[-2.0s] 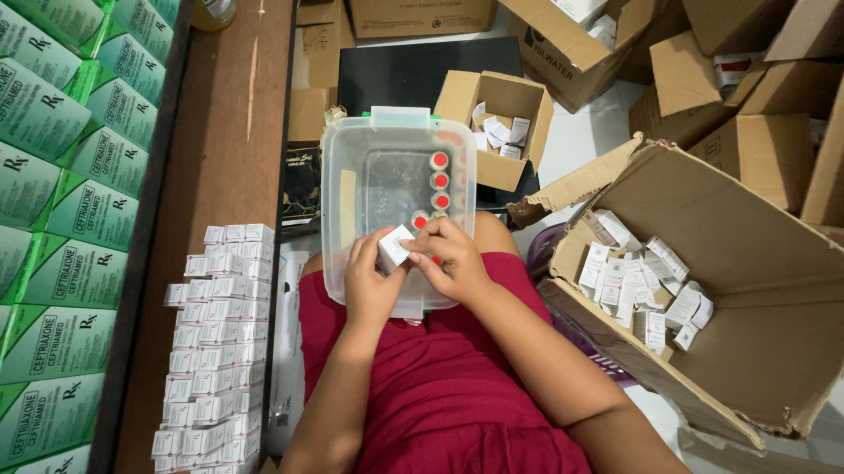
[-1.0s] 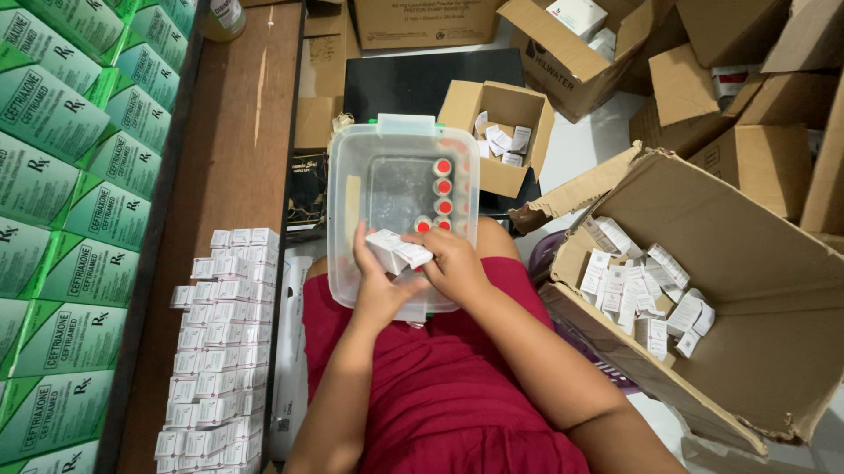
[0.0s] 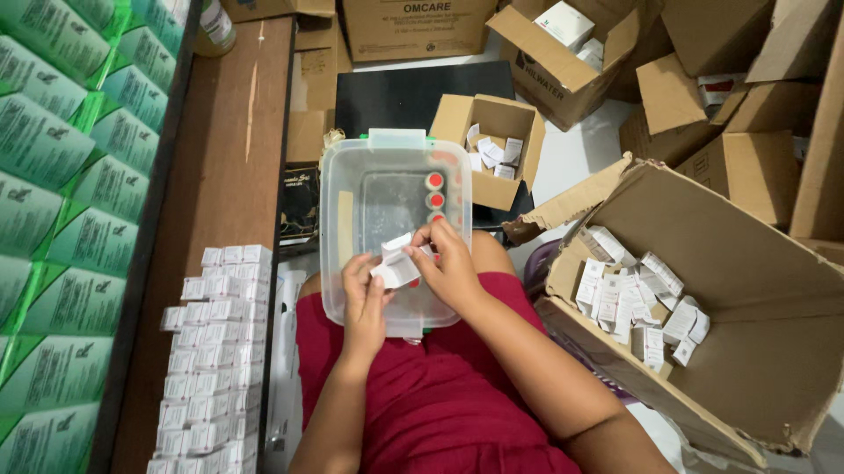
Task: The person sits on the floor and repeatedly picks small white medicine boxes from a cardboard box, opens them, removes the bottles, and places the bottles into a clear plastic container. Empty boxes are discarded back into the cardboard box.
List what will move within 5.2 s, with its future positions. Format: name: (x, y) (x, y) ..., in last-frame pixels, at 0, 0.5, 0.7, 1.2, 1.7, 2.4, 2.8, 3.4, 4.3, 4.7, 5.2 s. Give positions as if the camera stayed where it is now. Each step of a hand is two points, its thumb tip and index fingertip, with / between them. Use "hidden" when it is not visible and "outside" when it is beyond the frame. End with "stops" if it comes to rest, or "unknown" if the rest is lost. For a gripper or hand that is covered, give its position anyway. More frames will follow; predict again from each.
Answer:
small white medicine box: (397, 267) (384, 275) (387, 276) (377, 274) (373, 276) (373, 282) (362, 279) (362, 286) (383, 315) (380, 315) (389, 317)
white paper slip: hidden hidden hidden hidden hidden hidden (468, 132) (442, 178) (409, 236) (391, 248) (392, 256)
left hand: (377, 279)/(367, 254) (367, 277)/(377, 251) (362, 272)/(385, 258) (346, 272)/(370, 259) (347, 275)/(364, 259) (346, 279)/(365, 266) (326, 285)/(346, 260) (332, 288)/(348, 262) (351, 289)/(385, 253) (349, 287)/(379, 246) (365, 289)/(376, 247)
right hand: (408, 248)/(416, 244) (450, 178)/(445, 169) (495, 124)/(498, 118) (500, 157)/(498, 148) (502, 138)/(497, 126) (492, 149)/(497, 148) (472, 130)/(480, 116) (411, 247)/(406, 246) (399, 249)/(414, 228) (383, 253)/(397, 247) (392, 260)/(394, 256)

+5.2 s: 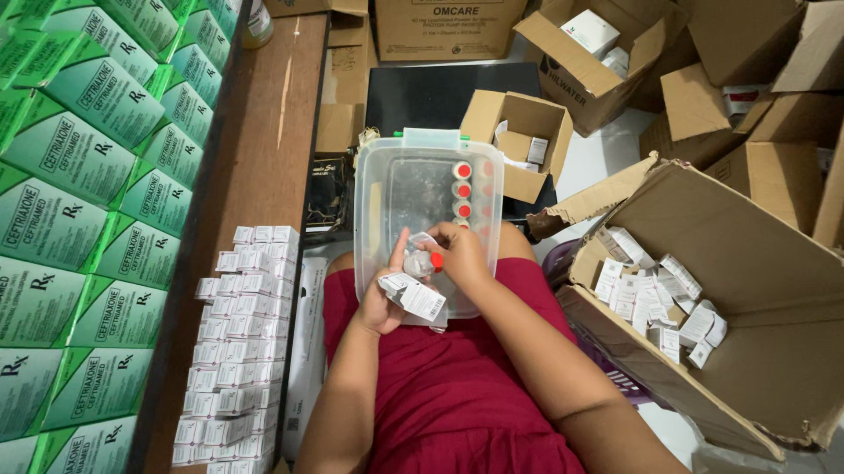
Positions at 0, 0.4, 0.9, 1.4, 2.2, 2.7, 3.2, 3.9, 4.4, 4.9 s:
small white medicine box: (417, 298) (417, 305) (415, 300) (415, 287) (431, 288) (434, 289) (439, 294) (443, 295) (447, 298) (413, 262)
red-capped glass vial: (423, 263) (419, 267) (415, 259) (418, 242) (419, 246) (421, 246) (429, 238) (431, 232) (433, 232) (445, 235)
white paper slip: (422, 241) (416, 248) (407, 251) (413, 244) (418, 247) (421, 248) (428, 243) (430, 237) (433, 236) (441, 239)
left hand: (397, 268)/(408, 231) (396, 271)/(415, 238) (389, 267)/(409, 243) (388, 261)/(404, 232) (413, 270)/(403, 232) (415, 267)/(407, 235) (418, 276)/(413, 238) (422, 279)/(413, 233) (426, 281)/(423, 243) (386, 250)/(401, 242)
right hand: (422, 244)/(423, 241) (420, 251)/(423, 243) (420, 241)/(416, 239) (423, 252)/(424, 231) (424, 251)/(430, 239) (422, 254)/(421, 233) (425, 253)/(439, 224) (427, 248)/(442, 225) (430, 244)/(441, 227) (450, 247)/(460, 221)

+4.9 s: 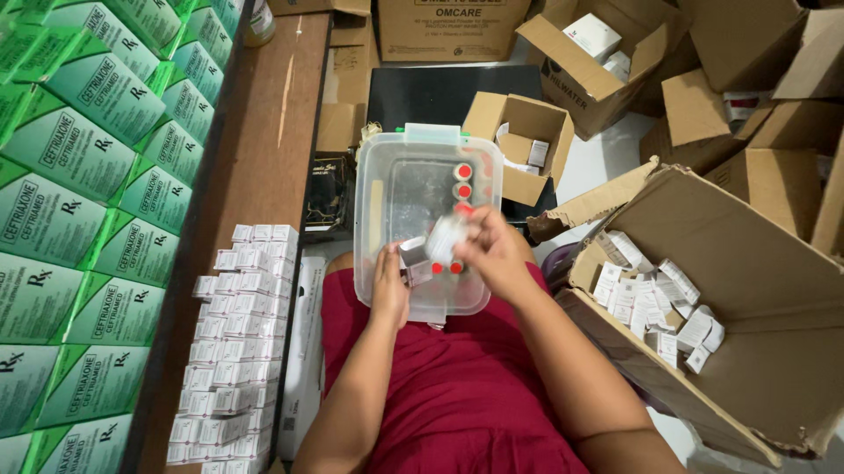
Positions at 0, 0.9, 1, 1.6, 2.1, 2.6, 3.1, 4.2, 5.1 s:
clear plastic container: (427, 222) (427, 222) (427, 222) (427, 222) (427, 222) (427, 222) (427, 222) (420, 223) (414, 200)
small white medicine box: (415, 261) (425, 250) (425, 249) (420, 254) (422, 245) (422, 249) (430, 258) (409, 256) outside
red-capped glass vial: (448, 234) (433, 242) (434, 242) (430, 244) (419, 236) (422, 246) hidden hidden hidden
left hand: (389, 248)/(404, 241) (420, 258)/(419, 244) (417, 268)/(420, 242) (435, 267)/(417, 245) (428, 268)/(400, 236) (428, 268)/(414, 239) (439, 281)/(416, 240) (428, 273)/(398, 240) (187, 473)/outside
right hand: (453, 246)/(463, 220) (430, 262)/(449, 236) (430, 261)/(449, 237) (424, 263)/(437, 235) (424, 271)/(435, 220) (436, 263)/(445, 227) (435, 268)/(439, 247) (455, 244)/(456, 225) (442, 240)/(440, 228)

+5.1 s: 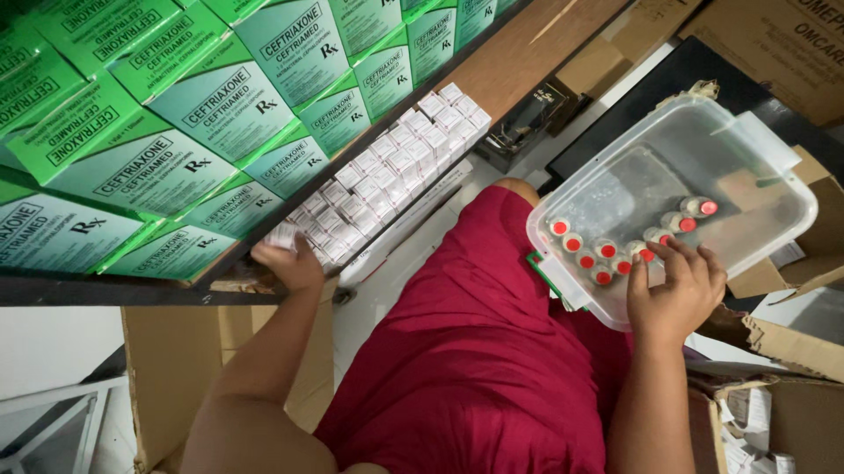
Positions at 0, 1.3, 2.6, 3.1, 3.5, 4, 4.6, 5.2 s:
clear plastic container: (670, 211) (712, 240) (675, 228) (665, 233) stops
bunch of flattened white medicine boxes: hidden outside outside (652, 239) (634, 256) (629, 255) hidden hidden
small white medicine box: hidden hidden outside (615, 217) (603, 231) (590, 234) (595, 241) (601, 248)
left hand: (298, 230)/(255, 228) (583, 295)/(589, 290) (625, 312)/(641, 290) (593, 230)/(603, 196) (593, 261)/(596, 206) (591, 268)/(587, 217) (593, 265)/(603, 232) (593, 273)/(606, 227)
right hand: (640, 262)/(651, 252) (652, 334)/(668, 310) outside (604, 245)/(677, 218) (595, 263)/(638, 240) (591, 269)/(637, 253) (587, 271)/(626, 250) (614, 267)/(622, 250)

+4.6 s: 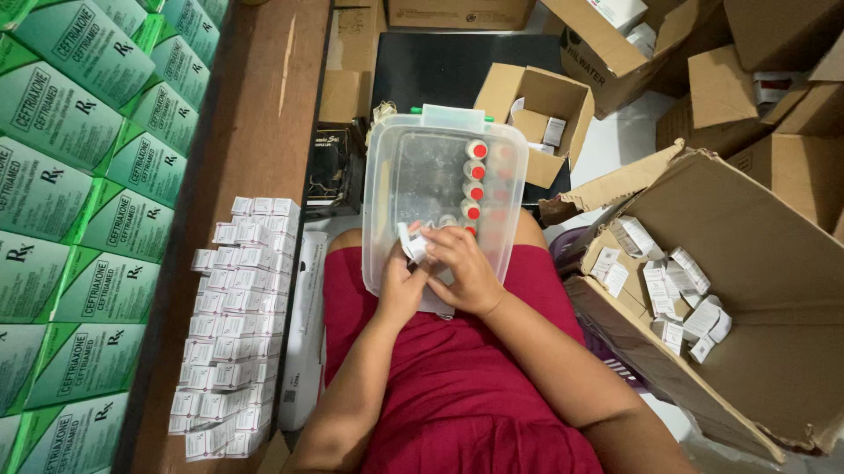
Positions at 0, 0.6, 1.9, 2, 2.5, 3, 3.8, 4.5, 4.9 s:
small white medicine box: (414, 245) (424, 244) (430, 260) (431, 259) (436, 276) (413, 242) (409, 238) (408, 233) (406, 230)
red-capped glass vial: hidden hidden hidden hidden hidden hidden hidden (437, 262) (432, 237)
left hand: (433, 257)/(419, 227) (438, 263)/(416, 224) (440, 275)/(425, 238) (439, 273)/(427, 239) (431, 260)/(426, 231) (386, 232)/(406, 223) (393, 236)/(395, 229) stops
right hand: (427, 272)/(428, 243) (442, 252)/(435, 236) (422, 268)/(428, 241) (423, 268)/(429, 242) (438, 243)/(433, 240) (448, 253)/(439, 236) (444, 252)/(445, 243) (444, 258)/(451, 251) (439, 239)/(446, 230)

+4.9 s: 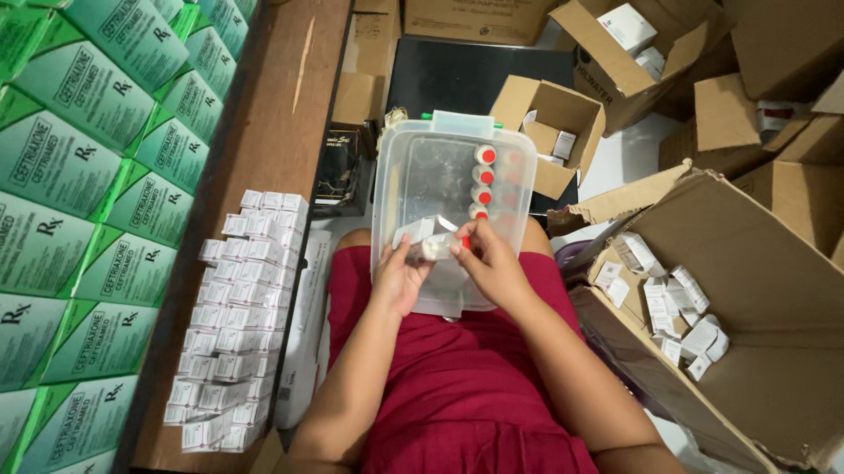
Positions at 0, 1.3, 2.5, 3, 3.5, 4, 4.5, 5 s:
small white medicine box: (417, 236) (418, 252) (418, 242) (417, 247) (418, 248) (423, 248) (427, 249) (431, 250)
red-capped glass vial: (444, 245) hidden (421, 244) hidden hidden hidden (431, 252) (428, 253)
folded white paper leaflet: hidden (536, 125) (444, 257) (431, 245) (416, 261) hidden hidden hidden
right hand: (451, 247)/(458, 238) (534, 135)/(528, 132) (451, 268)/(449, 252) (428, 255)/(430, 239) (428, 258)/(434, 247) (432, 261)/(434, 247) (438, 268)/(435, 246) (437, 269)/(436, 246)

